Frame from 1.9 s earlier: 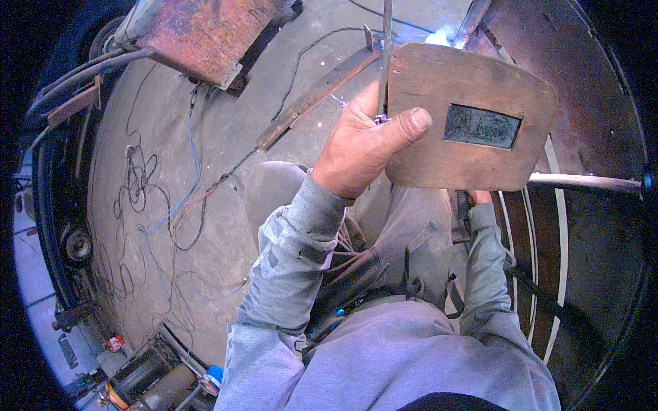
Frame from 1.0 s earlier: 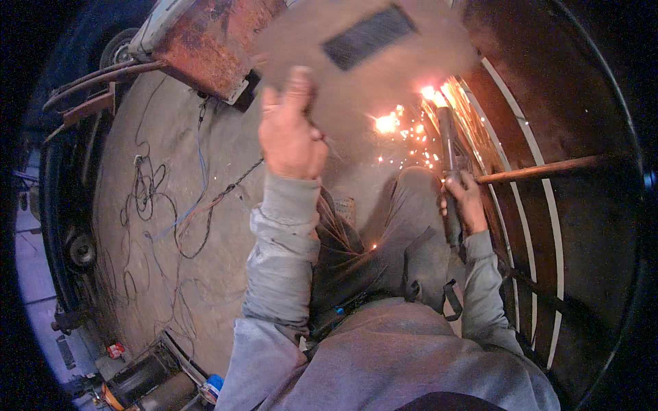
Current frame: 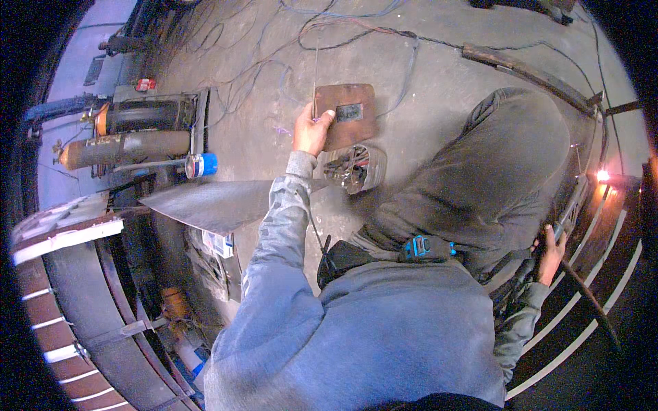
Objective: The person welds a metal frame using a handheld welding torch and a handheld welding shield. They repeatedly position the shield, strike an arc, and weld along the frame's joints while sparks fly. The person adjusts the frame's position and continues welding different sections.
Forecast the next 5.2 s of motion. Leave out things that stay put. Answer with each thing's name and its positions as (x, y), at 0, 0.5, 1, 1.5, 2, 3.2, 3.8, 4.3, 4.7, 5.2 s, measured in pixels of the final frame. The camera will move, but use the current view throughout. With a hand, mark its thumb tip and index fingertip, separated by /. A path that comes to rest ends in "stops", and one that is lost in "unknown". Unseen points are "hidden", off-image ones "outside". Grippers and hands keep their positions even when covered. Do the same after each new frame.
wooden handheld welding shield: (345, 114) (396, 108) (421, 158) (403, 168) (403, 172) (374, 105) (406, 93) (429, 92) (410, 94) (409, 87)
welding torch (electrode holder): (563, 218) (561, 207) (556, 208) (554, 202) (562, 218) (554, 222) (551, 208) (548, 230) (558, 227) (523, 297)
long thin welding rod: (316, 80) (380, 105) (432, 131) (389, 158) hidden hidden (408, 73) (423, 77) (417, 57) (432, 36)
left hand: (329, 110)/(324, 102) (363, 99)/(361, 92) (412, 170)/(403, 154) (401, 177)/(392, 166) (381, 185)/(375, 176) (357, 105)/(348, 98) (403, 103)/(397, 94) (425, 96)/(418, 83) (407, 90)/(406, 80) (408, 87)/(403, 70)
right hand: (550, 224)/(551, 224) (548, 214)/(554, 210) (549, 215)/(558, 214) (544, 206)/(557, 205) (546, 220)/(552, 218) (538, 228)/(544, 226) (541, 225)/(540, 219) (530, 248)/(543, 239) (537, 247)/(549, 241) (493, 305)/(503, 304)

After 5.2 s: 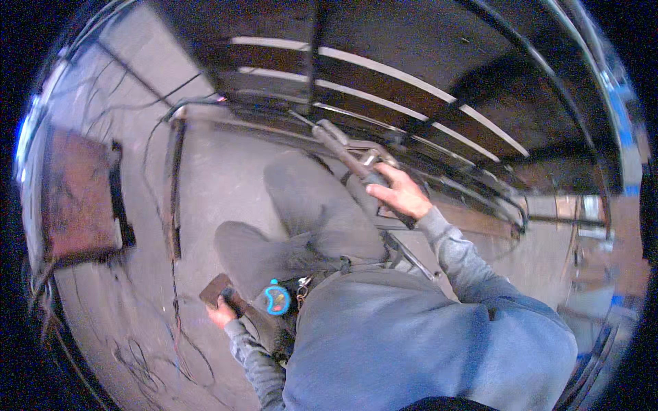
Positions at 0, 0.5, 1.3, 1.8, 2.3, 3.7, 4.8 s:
wooden handheld welding shield: (221, 294) (186, 280) (246, 139) (320, 152) (319, 150) (323, 150) (306, 144)
welding torch (electrode holder): (355, 159) (381, 175) (367, 164) (398, 201) (400, 201) (396, 200) (391, 198)
long thin welding rod: (172, 283) (144, 274) (158, 220) (190, 149) (203, 154) (211, 152) (182, 163)
left hand: (221, 296)/(208, 299) (179, 290)/(166, 286) (200, 204)/(186, 180) (279, 187)/(275, 166) (281, 183)/(276, 162) (286, 183)/(283, 162) (270, 190)/(266, 166)
right hand: (370, 192)/(371, 174) (387, 197)/(389, 185) (371, 176)/(375, 165) (375, 172)/(375, 161) (375, 174)/(376, 161) (370, 172)/(372, 165) (366, 174)/(366, 163)

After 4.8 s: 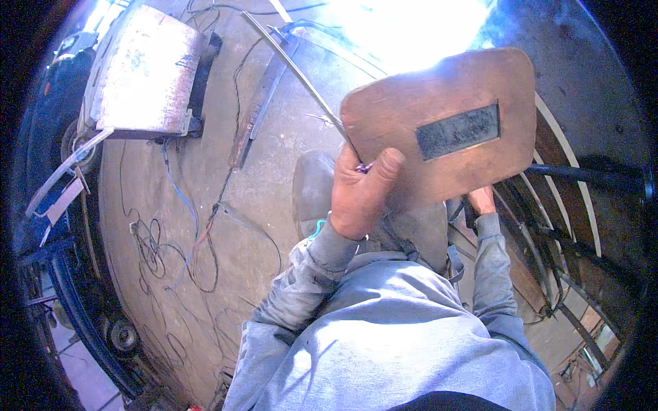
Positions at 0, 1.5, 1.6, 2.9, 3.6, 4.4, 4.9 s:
wooden handheld welding shield: (442, 127) (424, 120) (416, 111) (442, 133) (441, 130) (442, 129) (351, 77)
welding torch (electrode holder): (469, 208) (465, 195) (466, 183) hidden hidden hidden (461, 154)
long thin welding rod: (300, 82) (314, 109) (314, 108) (308, 82) (312, 83) (312, 81) (203, 118)
left hand: (389, 155)/(388, 126) (378, 148)/(369, 118) (366, 141)/(358, 112) (394, 157)/(393, 126) (395, 156)/(393, 124) (393, 153)/(391, 122) (304, 126)/(292, 101)

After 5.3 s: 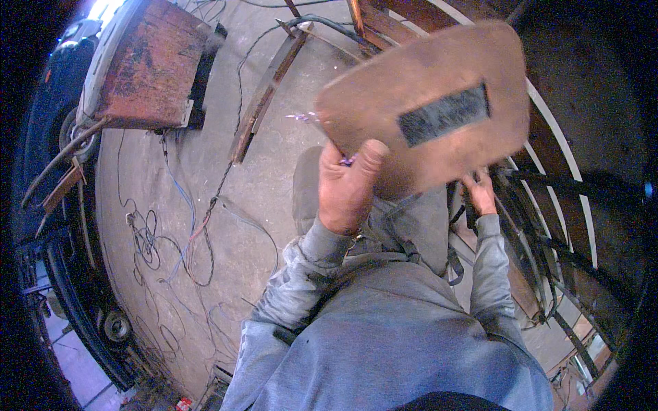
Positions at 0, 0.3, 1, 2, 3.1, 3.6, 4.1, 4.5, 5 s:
wooden handheld welding shield: (428, 111) (458, 139) (454, 135) (373, 79) (455, 139) (445, 132) (356, 76) (447, 135) (449, 138)
welding torch (electrode holder): (469, 193) (471, 212) (471, 210) (467, 159) (472, 212) (469, 206) (462, 153) (469, 210) (470, 210)
long thin welding rod: (275, 88) (322, 80) (320, 77) (218, 108) (323, 78) (306, 82) (202, 114) (301, 80) (315, 77)
left hand: (375, 145)/(371, 114) (410, 166)/(409, 130) (407, 161)/(403, 123) (327, 128)/(321, 100) (406, 165)/(406, 130) (393, 158)/(391, 124) (309, 124)/(296, 100) (389, 161)/(391, 128) (400, 163)/(399, 126)

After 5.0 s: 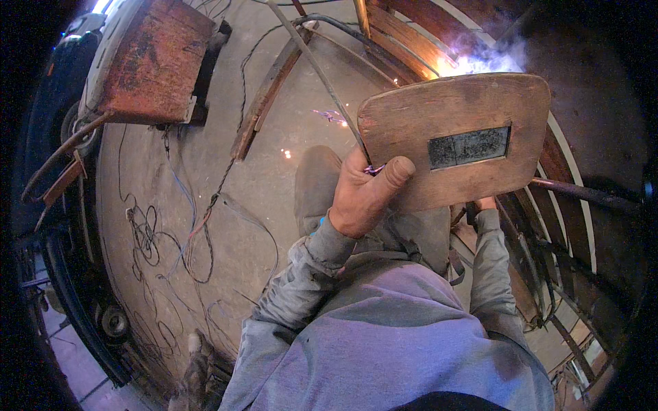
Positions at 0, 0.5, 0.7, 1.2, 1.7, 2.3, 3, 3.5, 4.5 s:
wooden handheld welding shield: (455, 142) (453, 140) (452, 141) (364, 83) (386, 92) (450, 145) (443, 143) (353, 88) (447, 147)
welding torch (electrode holder): (471, 212) (470, 211) (471, 211) (464, 154) (465, 161) (468, 211) (467, 209) (463, 152) (468, 207)
long thin welding rod: (323, 77) (323, 78) (322, 79) (211, 113) (228, 105) (316, 83) (313, 87) (206, 123) (325, 83)
left hand: (407, 165)/(405, 128) (402, 163)/(402, 131) (401, 164)/(400, 131) (309, 132)/(302, 103) (330, 137)/(321, 109) (399, 170)/(400, 132) (393, 170)/(394, 133) (304, 138)/(293, 106) (399, 171)/(400, 133)

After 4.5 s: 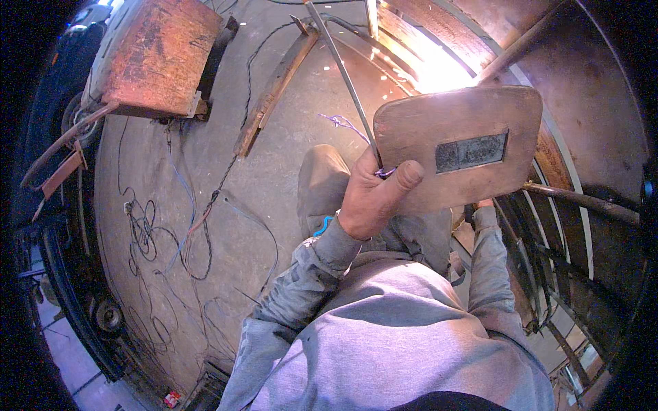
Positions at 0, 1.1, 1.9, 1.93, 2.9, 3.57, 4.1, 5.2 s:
wooden handheld welding shield: (460, 148) (446, 139) (273, 168) (275, 171) (296, 184) (220, 341) hidden hidden
welding torch (electrode holder): (469, 212) (471, 198) (491, 192) (491, 192) (430, 216) (505, 282) hidden hidden
long thin welding rod: (345, 80) (329, 96) (245, 150) (249, 153) (277, 156) (169, 306) hidden hidden
left hand: (416, 168)/(414, 134) (386, 159)/(379, 126) (266, 168)/(260, 162) (270, 169)/(263, 163) (291, 178)/(282, 178) (194, 359)/(199, 319) unknown
right hand: (459, 174)/(465, 166) (467, 172)/(467, 168) (480, 222)/(484, 202) (480, 224)/(484, 204) (440, 270)/(449, 236) (498, 386)/(530, 300) unknown

